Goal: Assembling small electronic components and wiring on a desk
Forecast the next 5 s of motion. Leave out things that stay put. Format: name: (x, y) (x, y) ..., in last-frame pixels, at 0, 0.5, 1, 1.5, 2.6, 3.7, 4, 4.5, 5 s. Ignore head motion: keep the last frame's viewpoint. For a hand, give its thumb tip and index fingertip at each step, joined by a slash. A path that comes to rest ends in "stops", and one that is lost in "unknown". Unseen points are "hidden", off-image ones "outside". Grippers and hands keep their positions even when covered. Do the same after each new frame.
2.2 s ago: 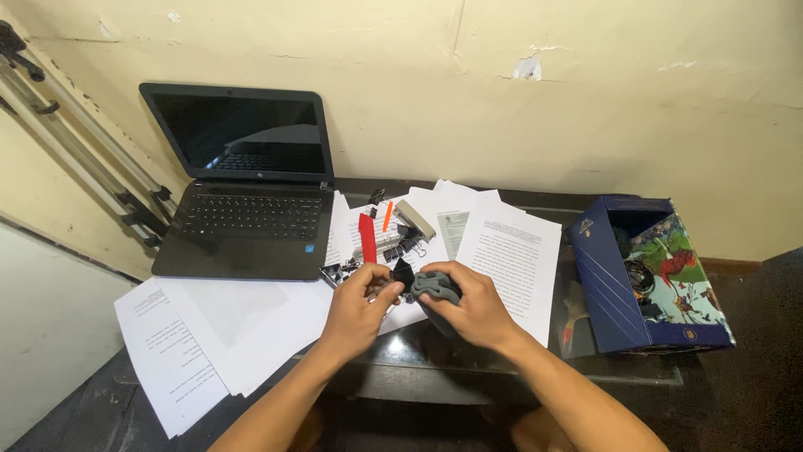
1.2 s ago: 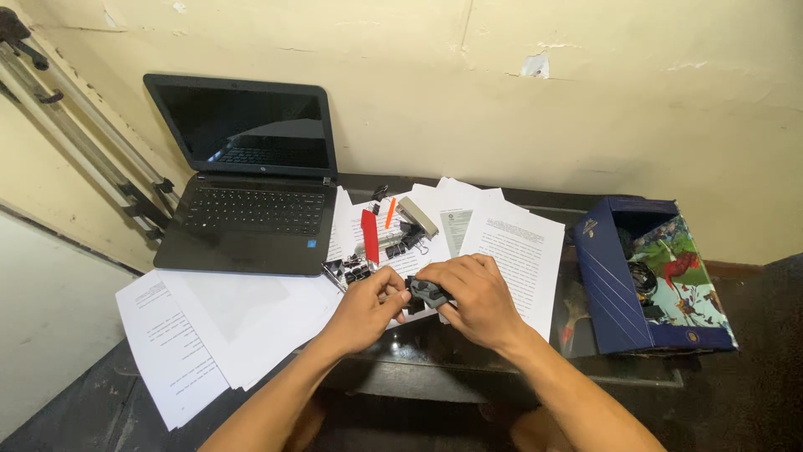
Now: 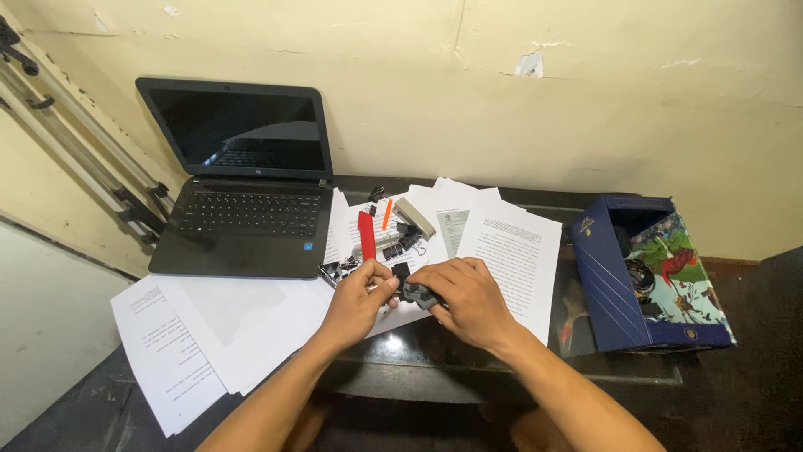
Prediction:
folded gray cloth: (420, 295) (418, 297) (418, 295) (422, 292) (438, 279) (430, 289) (444, 274) (437, 280) (430, 289)
large black binder clip: (400, 274) (395, 271) (399, 272) (404, 285) (414, 277) (397, 262) (401, 265) (413, 278) (394, 258)
left hand: (394, 282)/(395, 285) (389, 277)/(390, 279) (394, 283)/(394, 284) (400, 292)/(399, 294) (411, 289)/(414, 290) (384, 268)/(387, 267) (391, 275)/(393, 271) (412, 289)/(416, 290) (383, 267)/(386, 265)
right hand: (426, 301)/(414, 281) (421, 302)/(410, 283) (424, 303)/(413, 280) (423, 299)/(414, 276) (427, 286)/(432, 263) (418, 295)/(424, 274) (431, 275)/(439, 254) (422, 280)/(435, 260) (427, 299)/(428, 275)

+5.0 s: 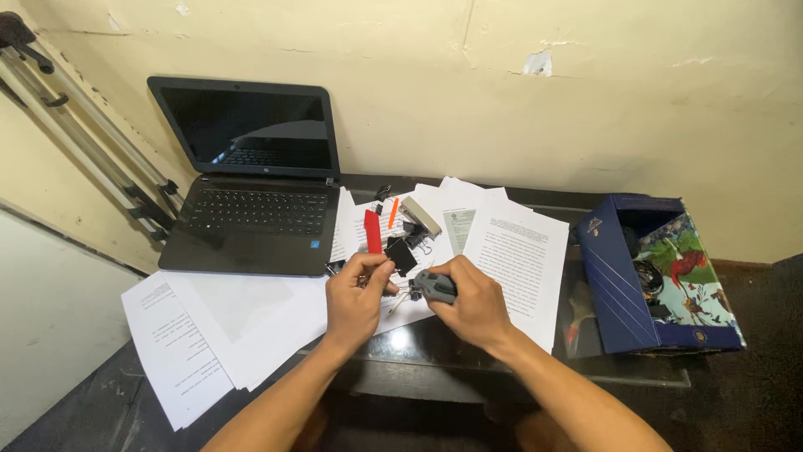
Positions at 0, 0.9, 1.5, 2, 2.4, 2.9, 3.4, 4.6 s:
large black binder clip: (400, 256) (414, 270) (420, 283) (416, 276) (417, 281) (407, 265) (408, 265) (415, 278)
left hand: (389, 264)/(392, 263) (411, 284)/(413, 289) (419, 290)/(420, 294) (411, 286)/(414, 291) (418, 289)/(419, 294) (403, 275)/(406, 280) (396, 271)/(400, 268) (401, 278)/(405, 274)
right hand: (432, 298)/(434, 274) (424, 283)/(435, 265) (431, 279)/(443, 261) (425, 280)/(437, 260) (425, 276)/(439, 258) (418, 286)/(431, 269) (432, 283)/(442, 263) (435, 283)/(438, 257)

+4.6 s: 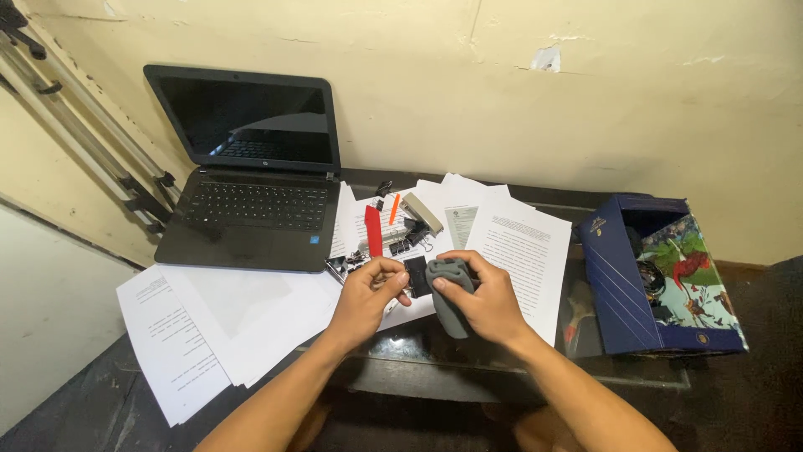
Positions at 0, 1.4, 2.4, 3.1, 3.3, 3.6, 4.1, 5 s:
folded gray cloth: (450, 282) (445, 283) (453, 270) (449, 269) (443, 268) (435, 274) stops
left hand: (403, 276)/(408, 273) (400, 276)/(401, 266) (400, 278)/(401, 267) (415, 287)/(416, 276) (417, 289)/(417, 278) (407, 279)/(407, 272) stops
right hand: (438, 283)/(441, 255) (432, 293)/(429, 264) (458, 270)/(473, 263) (461, 267)/(465, 241) (447, 277)/(452, 252) (439, 284)/(442, 266) (440, 286)/(440, 271) (441, 289)/(441, 275)

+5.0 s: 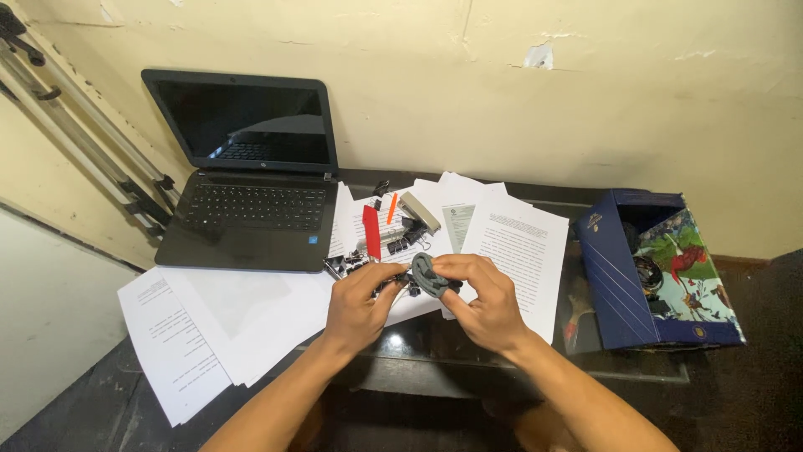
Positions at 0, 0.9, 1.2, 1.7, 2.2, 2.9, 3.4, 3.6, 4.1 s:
folded gray cloth: (430, 276) (451, 255) (429, 274) (428, 277) (429, 283) (428, 283) (433, 290) (435, 293) (439, 295)
large black binder clip: (405, 276) (410, 275) (408, 283) (406, 286) (410, 296) (409, 297) (414, 293) stops
left hand: (403, 280)/(406, 274) (395, 278)/(402, 270) (402, 277)/(404, 275) (400, 279)/(402, 279) (403, 282)/(401, 291) (404, 283)/(402, 286) (405, 281)/(405, 290) (408, 282)/(407, 291) (414, 289)/(411, 298)
right hand: (436, 286)/(436, 272) (459, 266)/(455, 247) (435, 286)/(433, 272) (436, 291)/(430, 275) (444, 300)/(429, 293) (445, 302)/(429, 297) (453, 308)/(431, 302) (454, 306)/(431, 300) (457, 300)/(433, 295)

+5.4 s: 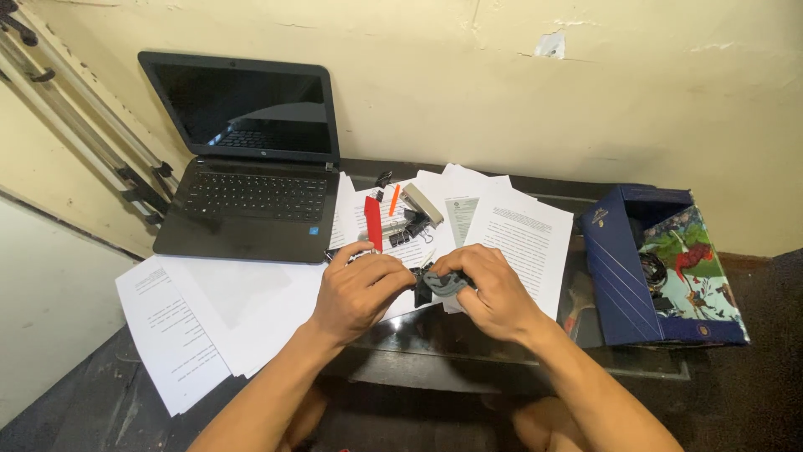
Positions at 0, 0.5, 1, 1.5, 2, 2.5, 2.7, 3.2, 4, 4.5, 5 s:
large black binder clip: (422, 288) (423, 285) (409, 264) (409, 272) (413, 272) (413, 274) (409, 260) (410, 266) (409, 271) (413, 283) (415, 283)
left hand: (411, 278)/(410, 281) (411, 278)/(412, 279) (399, 272)/(402, 256) (404, 272)/(409, 265) (405, 277)/(410, 266) (404, 278)/(408, 267) (393, 267)/(394, 253) (407, 273)/(400, 258) (398, 270)/(400, 265) (402, 277)/(408, 274) (405, 278)/(411, 275)
right hand: (465, 290)/(441, 276) (472, 281)/(448, 268) (449, 284)/(437, 265) (448, 280)/(434, 268) (451, 276)/(434, 263) (448, 277)/(433, 263) (453, 271)/(438, 259) (444, 276)/(433, 256) (433, 283)/(427, 265) (433, 289)/(425, 275) (433, 287)/(423, 274)

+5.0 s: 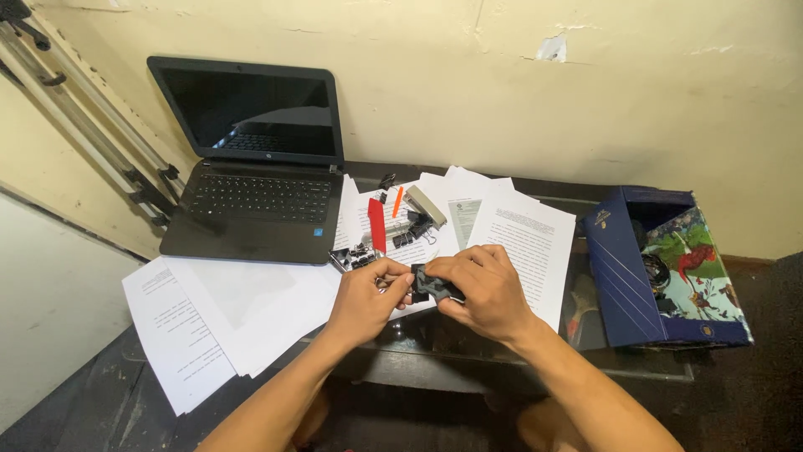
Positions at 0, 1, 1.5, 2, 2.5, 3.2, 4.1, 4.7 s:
folded gray cloth: (438, 286) (432, 291) (434, 290) (429, 295) (488, 275) hidden (522, 284) hidden
large black binder clip: (419, 282) (414, 266) (416, 273) (410, 260) (410, 259) (444, 272) (430, 263) (427, 258)
left hand: (409, 278)/(415, 275) (401, 266)/(408, 264) (406, 272)/(411, 271) (397, 261)/(405, 257) (396, 256)/(401, 250) (406, 265)/(422, 263) (408, 262)/(410, 262) (405, 261)/(409, 263)
right hand: (437, 287)/(427, 273) (431, 293)/(424, 278) (433, 295)/(427, 280) (428, 299)/(424, 285) (487, 284)/(485, 260) (440, 297)/(443, 255) (432, 296)/(439, 243) (471, 252)/(456, 253)

